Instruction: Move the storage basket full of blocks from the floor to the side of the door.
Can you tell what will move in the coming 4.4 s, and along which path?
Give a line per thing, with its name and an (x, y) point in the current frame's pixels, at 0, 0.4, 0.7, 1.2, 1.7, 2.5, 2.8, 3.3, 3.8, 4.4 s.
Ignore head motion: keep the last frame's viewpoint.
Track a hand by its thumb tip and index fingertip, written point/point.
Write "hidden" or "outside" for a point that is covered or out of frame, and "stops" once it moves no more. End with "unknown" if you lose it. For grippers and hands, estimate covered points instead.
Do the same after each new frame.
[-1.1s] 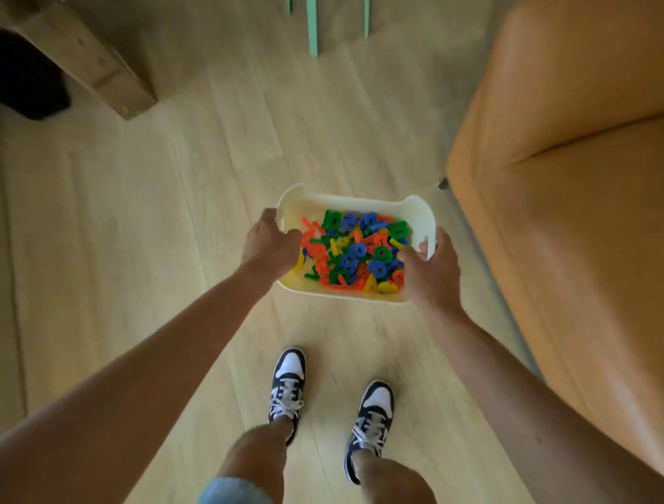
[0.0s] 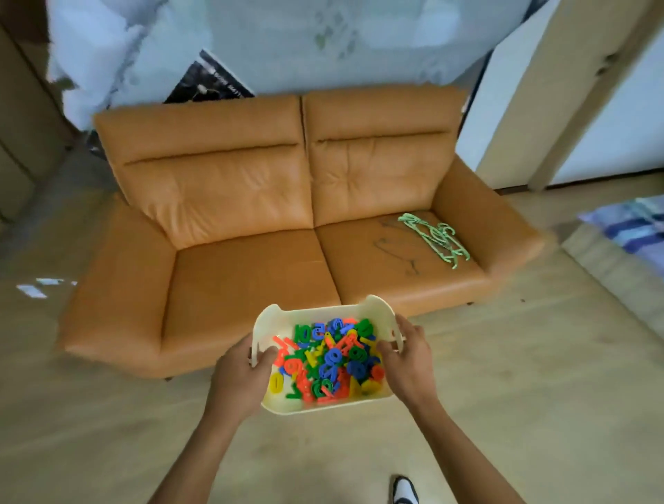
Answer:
cream basket of colorful blocks: (327, 356) (529, 342) (640, 329) outside outside (629, 138) (586, 138) (529, 166) (478, 201) (459, 201)
left hand: (275, 346)/(276, 344) (485, 313)/(479, 319) (604, 295)/(583, 305) outside/(643, 242) outside/(660, 195) (614, 128)/(600, 140) (574, 134)/(565, 141) (519, 165)/(514, 169) (469, 199)/(463, 203) (450, 201)/(443, 204)
right hand: (384, 339)/(391, 313) (593, 340)/(606, 324) outside outside outside (649, 134)/(648, 132) (600, 134)/(597, 131) (538, 162)/(533, 161) (488, 196)/(485, 196) (470, 196)/(467, 196)

